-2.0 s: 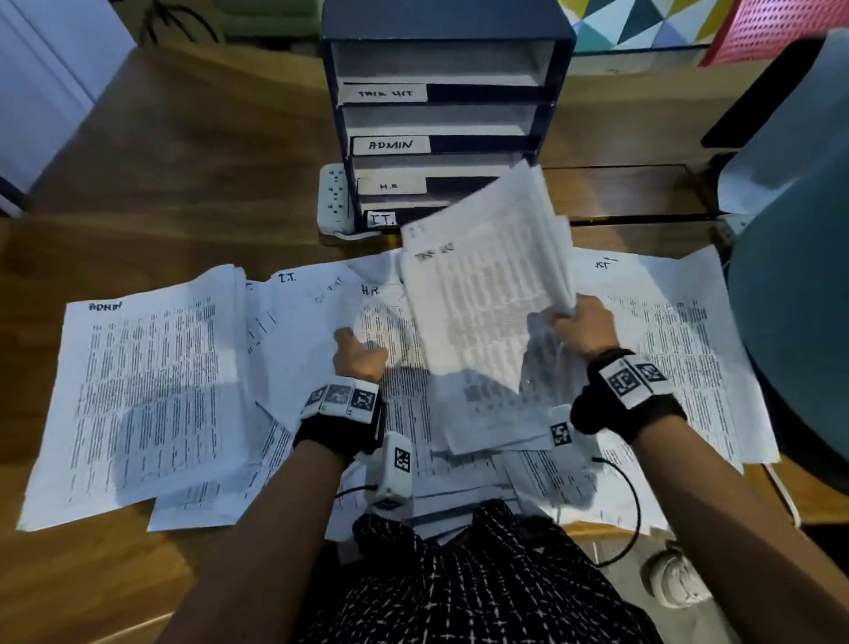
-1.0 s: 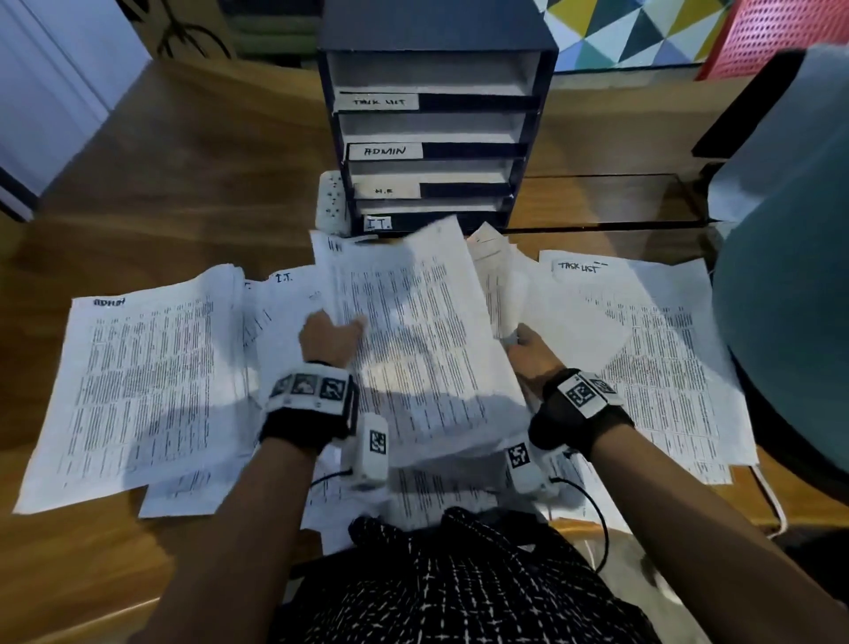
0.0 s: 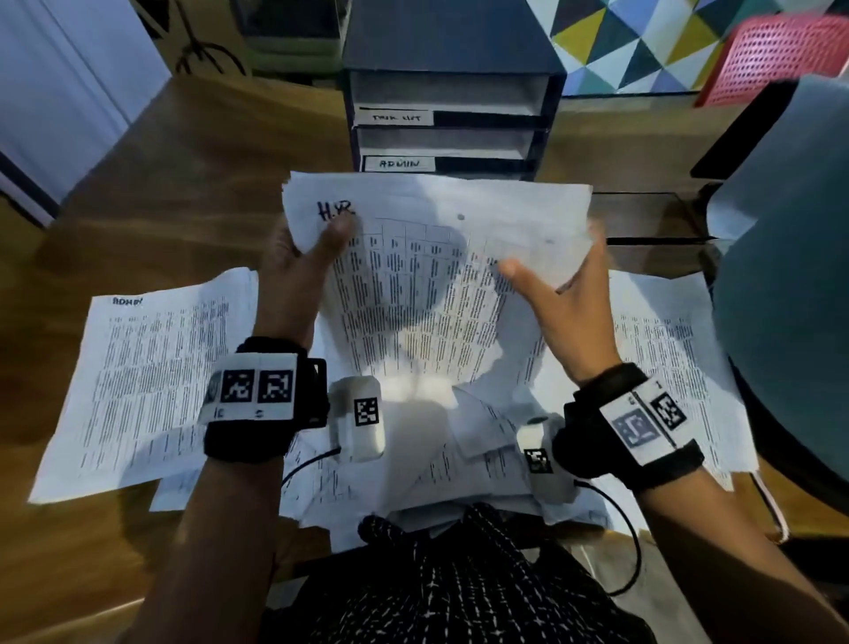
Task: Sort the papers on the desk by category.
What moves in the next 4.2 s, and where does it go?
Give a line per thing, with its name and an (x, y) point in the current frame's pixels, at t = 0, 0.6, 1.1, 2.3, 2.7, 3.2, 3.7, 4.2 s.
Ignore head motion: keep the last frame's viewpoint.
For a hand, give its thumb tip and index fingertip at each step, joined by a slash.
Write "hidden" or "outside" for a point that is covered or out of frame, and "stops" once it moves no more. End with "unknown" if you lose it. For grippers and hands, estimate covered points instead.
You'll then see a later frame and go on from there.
paper stack marked H.R.: (438, 285) (420, 290) (384, 291) (71, 291) (94, 368) (121, 365) stops
left hand: (360, 215)/(349, 205) (335, 228)/(321, 217) (347, 267)/(338, 238) (97, 247)/(80, 245) (101, 358)/(89, 358) (241, 299)/(233, 289) (336, 366)/(284, 319) (291, 279)/(283, 291)
right hand: (500, 260)/(550, 214) (522, 272)/(550, 211) (485, 280)/(511, 214) (249, 335)/(276, 315) (238, 392)/(256, 346) (378, 347)/(417, 309) (482, 330)/(490, 332) (401, 393)/(416, 351)

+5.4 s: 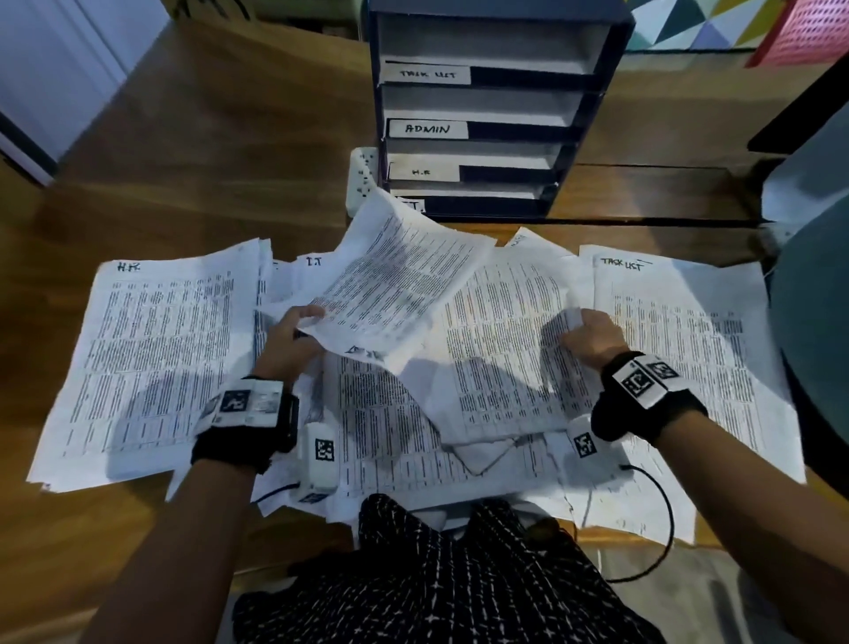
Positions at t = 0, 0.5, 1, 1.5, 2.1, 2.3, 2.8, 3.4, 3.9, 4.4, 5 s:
paper stack marked Task List: (395, 276) (307, 233) (410, 226) (462, 351) (428, 222) (425, 112) (419, 286) (412, 286) (401, 179) (331, 183) (189, 356)
left hand: (323, 340)/(334, 310) (252, 223)/(194, 161) (369, 186)/(383, 142) (342, 313)/(286, 335) (374, 258)/(377, 239) (323, 132)/(335, 82) (363, 235)/(344, 195) (314, 187)/(307, 182) (289, 147)/(262, 117) (251, 185)/(248, 170) (111, 342)/(89, 341)
right hand: (562, 337)/(568, 328) (534, 316)/(541, 293) (464, 175)/(466, 168) (506, 316)/(517, 323) (477, 297)/(503, 286) (523, 199)/(544, 138) (500, 248)/(556, 166) (514, 237)/(526, 195) (501, 213)/(536, 159) (423, 227)/(436, 201) (254, 374)/(282, 354)

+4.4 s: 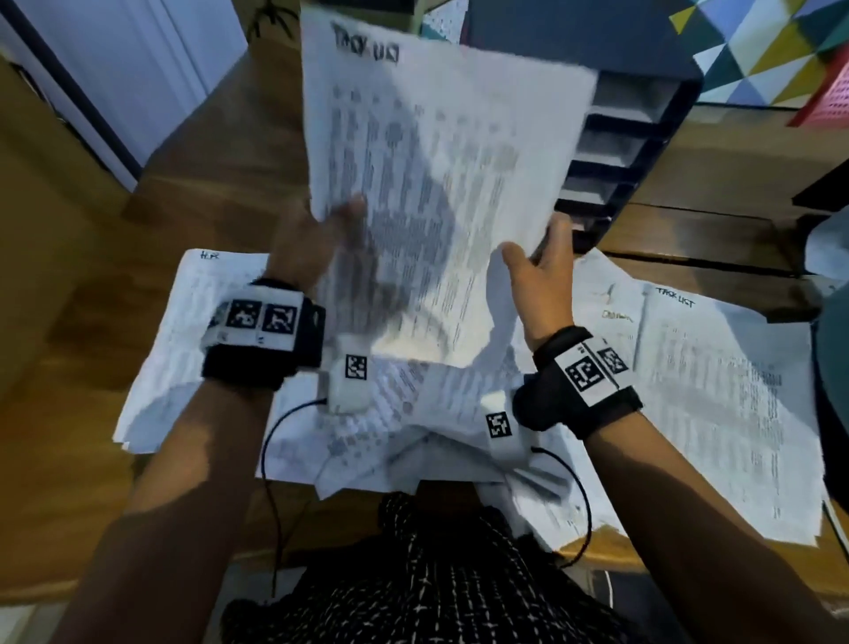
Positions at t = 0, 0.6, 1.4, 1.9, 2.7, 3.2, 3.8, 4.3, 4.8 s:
paper stack marked Task List: (431, 199) (259, 343) (415, 307) (398, 340) hidden hidden hidden hidden hidden
paper stack marked I.T.: hidden hidden (269, 330) (252, 252) (305, 346) (329, 349) (325, 326) (272, 265) (280, 317)
left hand: (363, 194)/(360, 181) (192, 323)/(169, 320) (322, 351)/(262, 348) (239, 248)/(235, 253) (281, 292)/(274, 295) (258, 315)/(276, 333) (303, 324)/(296, 324) (273, 269)/(255, 232) (258, 301)/(251, 303)
right hand: (504, 246)/(521, 224) (318, 366)/(342, 351) (474, 329)/(474, 304) (441, 374)/(458, 351) (412, 332)/(409, 343) (425, 384)/(431, 377) (398, 346)/(415, 329) (348, 323)/(380, 294) (365, 327)/(376, 324)

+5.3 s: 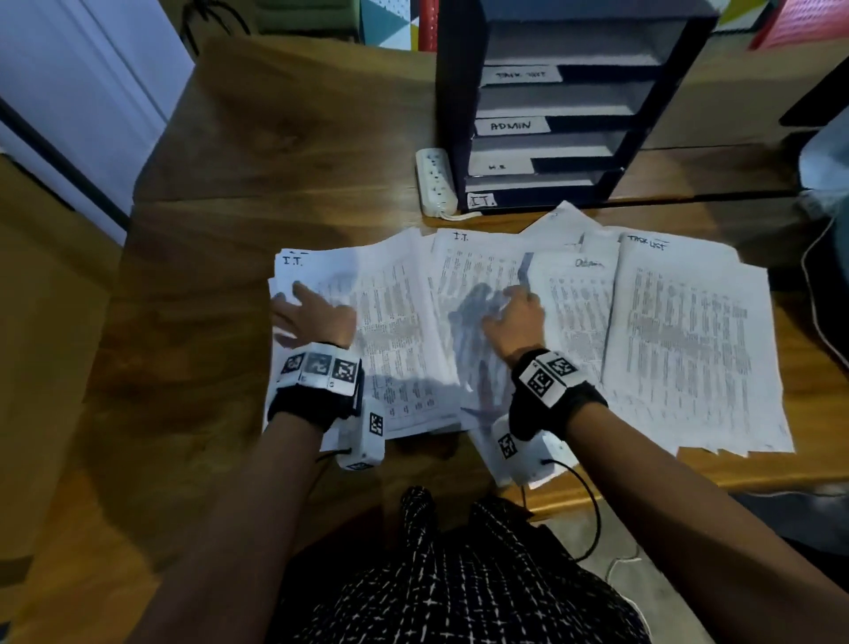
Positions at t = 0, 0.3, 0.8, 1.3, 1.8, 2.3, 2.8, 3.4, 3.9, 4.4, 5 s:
loose sheets marked Task List: (692, 339) (692, 339) (591, 299) (564, 324) (583, 333) (582, 351) hidden hidden hidden hidden hidden
paper stack marked Admin: hidden hidden hidden hidden hidden hidden hidden (546, 158) (758, 130) (665, 335) (742, 194)
left hand: (339, 308)/(298, 287) (507, 324)/(502, 341) (544, 310)/(518, 323) (486, 310)/(477, 326) (511, 319)/(487, 330) (508, 328)/(472, 321) (491, 276)/(507, 313) (443, 158)/(407, 169) (716, 139)/(680, 181) (535, 289)/(480, 307) (582, 236)/(584, 227)
right hand: (491, 316)/(506, 295) (594, 330)/(648, 320) (608, 330)/(602, 308) (708, 299)/(725, 306) (712, 278)/(713, 283) outside (649, 307)/(645, 301) (661, 298)/(660, 282) (671, 199)/(659, 192) (697, 335)/(692, 332) (703, 249)/(712, 233)

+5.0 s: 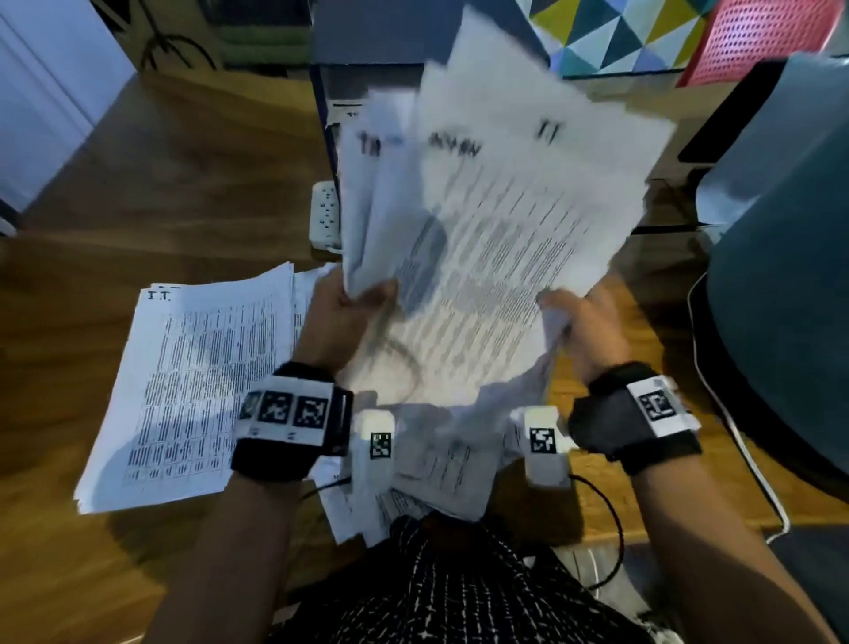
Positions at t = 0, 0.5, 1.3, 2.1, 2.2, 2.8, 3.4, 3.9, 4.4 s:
paper stack marked Admin: (484, 246) (430, 303) (385, 271) (364, 269) (344, 239) (187, 384) (185, 392) stops
mixed I.T. and Admin sheets: hidden hidden hidden hidden hidden (361, 363) (361, 363) (428, 363) (400, 352)
left hand: (393, 280)/(393, 270) (384, 313)/(347, 268) (250, 190)/(254, 192) (333, 296)/(330, 291) (303, 254)/(297, 268) (144, 361)/(130, 358) (254, 310)/(260, 294) (360, 370)/(324, 342) (337, 365)/(322, 346)
right hand: (535, 292)/(546, 275) (498, 318)/(530, 261) (511, 231)/(526, 165) (460, 294)/(476, 244) (453, 259)/(485, 215) (283, 392)/(295, 375) (451, 361)/(469, 372) (494, 366)/(505, 371) (443, 368)/(456, 362)

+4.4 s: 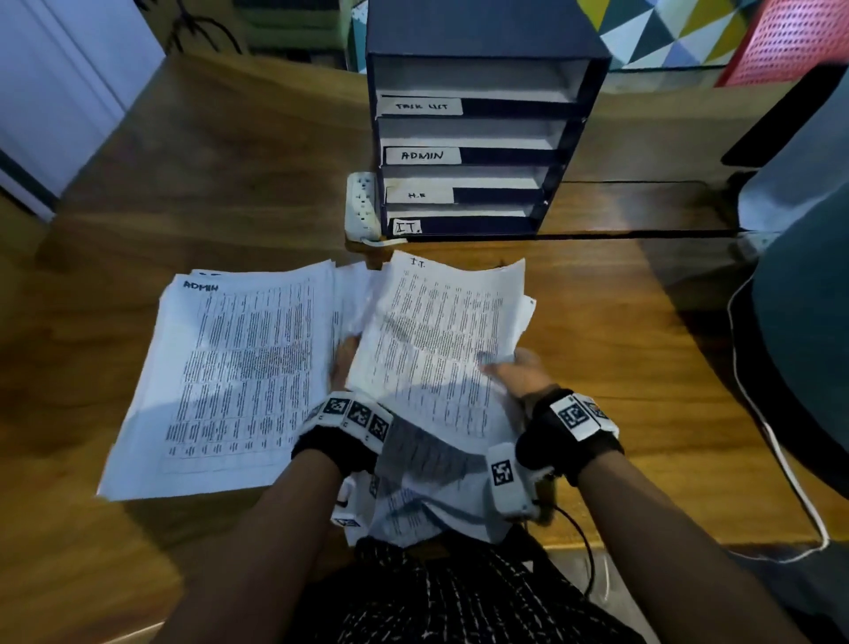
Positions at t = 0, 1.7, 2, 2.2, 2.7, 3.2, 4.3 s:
mixed I.T. and Admin sheets: (440, 348) (522, 364) (521, 361) (479, 378) (490, 333) (447, 349) (500, 215)
left hand: (372, 358)/(356, 338) (424, 369)/(410, 363) (302, 198)/(269, 170) (309, 172)/(236, 110) (406, 265)/(393, 281) (422, 372)/(363, 362) (410, 251)/(379, 229)
right hand: (479, 366)/(491, 360) (576, 369)/(579, 379) (582, 369)/(583, 360) (492, 344)/(532, 295) (546, 314)/(544, 310) (458, 362)/(484, 353) (555, 272)/(592, 225)

